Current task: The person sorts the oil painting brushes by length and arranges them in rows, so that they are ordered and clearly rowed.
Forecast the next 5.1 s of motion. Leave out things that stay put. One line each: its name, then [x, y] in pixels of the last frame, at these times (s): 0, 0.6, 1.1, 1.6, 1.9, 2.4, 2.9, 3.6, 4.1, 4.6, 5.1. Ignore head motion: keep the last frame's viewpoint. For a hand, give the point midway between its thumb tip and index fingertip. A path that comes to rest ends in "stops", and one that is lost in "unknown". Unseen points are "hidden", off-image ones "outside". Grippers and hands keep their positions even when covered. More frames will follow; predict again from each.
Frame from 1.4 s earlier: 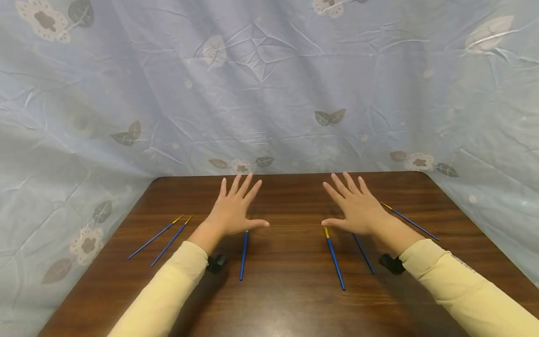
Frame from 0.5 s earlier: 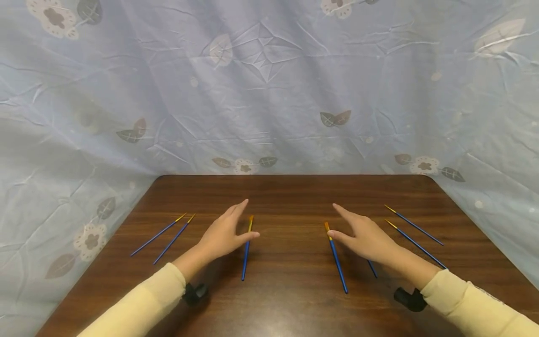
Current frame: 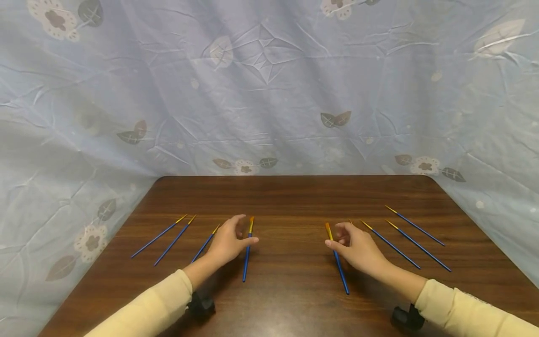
wide blue paintbrush: [248, 249] [248, 249] [248, 249] [248, 250] [248, 250] [247, 249] [245, 249] [244, 247] [247, 240] [258, 230] [270, 219]
wide blue paintbrush: [337, 258] [337, 258] [337, 258] [337, 258] [338, 259] [341, 257] [342, 257] [341, 261] [335, 247] [324, 228] [319, 214]
left hand: [251, 226] [248, 231] [251, 233] [253, 231] [253, 232] [252, 232] [249, 232] [249, 230] [250, 223] [261, 214] [269, 207]
right hand: [330, 233] [332, 244] [331, 246] [330, 247] [331, 247] [334, 249] [335, 248] [335, 251] [331, 239] [321, 221] [316, 206]

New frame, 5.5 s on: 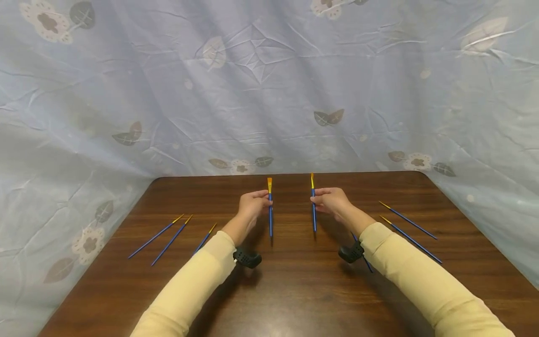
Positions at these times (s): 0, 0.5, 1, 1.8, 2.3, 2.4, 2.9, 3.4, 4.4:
wide blue paintbrush: [270, 207] [275, 199] [276, 195] [276, 194] [280, 195] stops
wide blue paintbrush: [313, 202] [310, 195] [308, 194] [304, 193] [304, 194] [305, 194] [303, 196] stops
left hand: [270, 197] [274, 190] [274, 189] [275, 187] [279, 188] stops
right hand: [312, 196] [307, 188] [305, 187] [302, 187] [302, 188] [302, 189] stops

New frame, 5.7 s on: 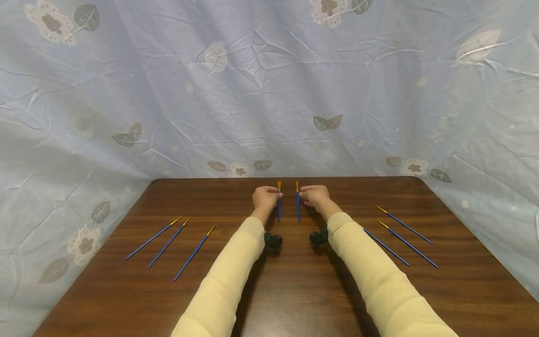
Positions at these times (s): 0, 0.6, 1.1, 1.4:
left hand: [279, 192] [277, 190] [265, 194] [254, 201]
right hand: [299, 191] [297, 188] [305, 194] [310, 200]

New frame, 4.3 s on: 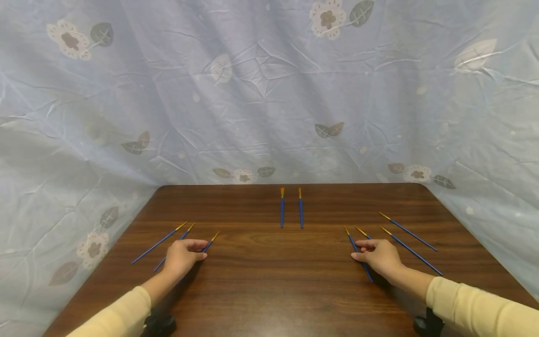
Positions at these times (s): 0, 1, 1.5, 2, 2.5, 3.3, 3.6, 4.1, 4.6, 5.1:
thin blue paintbrush: [199, 257] [201, 257] [200, 257] [201, 256] [212, 251] [250, 254] [261, 257] [275, 261] [282, 263] [285, 263]
thin blue paintbrush: [359, 255] [360, 252] [360, 251] [360, 250] [353, 245] [332, 247] [324, 249] [312, 255] [307, 260] [306, 262]
left hand: [207, 250] [207, 248] [207, 248] [208, 246] [217, 241] [253, 242] [264, 244] [277, 249] [283, 252] [286, 254]
right hand: [353, 249] [355, 248] [355, 248] [356, 247] [349, 241] [328, 243] [321, 245] [309, 251] [305, 256] [304, 260]

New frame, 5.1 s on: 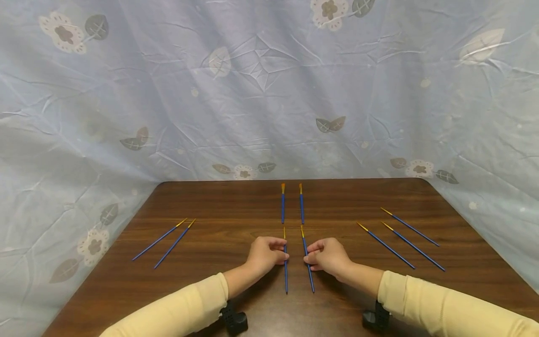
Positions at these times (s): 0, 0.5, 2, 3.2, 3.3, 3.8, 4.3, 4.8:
left hand: [287, 250] [288, 252] [288, 254] [285, 248] [284, 248] [267, 245] [242, 239] [212, 231]
right hand: [305, 256] [304, 257] [304, 257] [305, 255] [306, 254] [316, 247] [331, 238] [356, 231]

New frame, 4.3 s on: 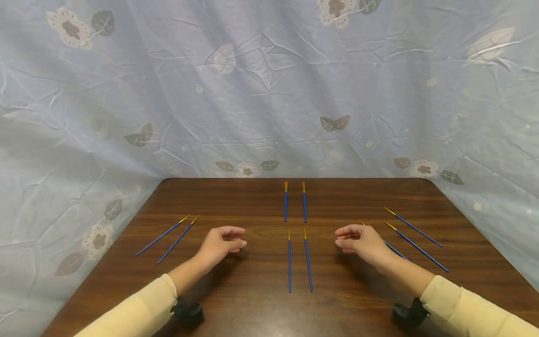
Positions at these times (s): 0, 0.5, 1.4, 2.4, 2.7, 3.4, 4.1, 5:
left hand: [245, 237] [215, 228] [179, 228] [183, 234] stops
right hand: [334, 237] [359, 230] [385, 234] [385, 237] stops

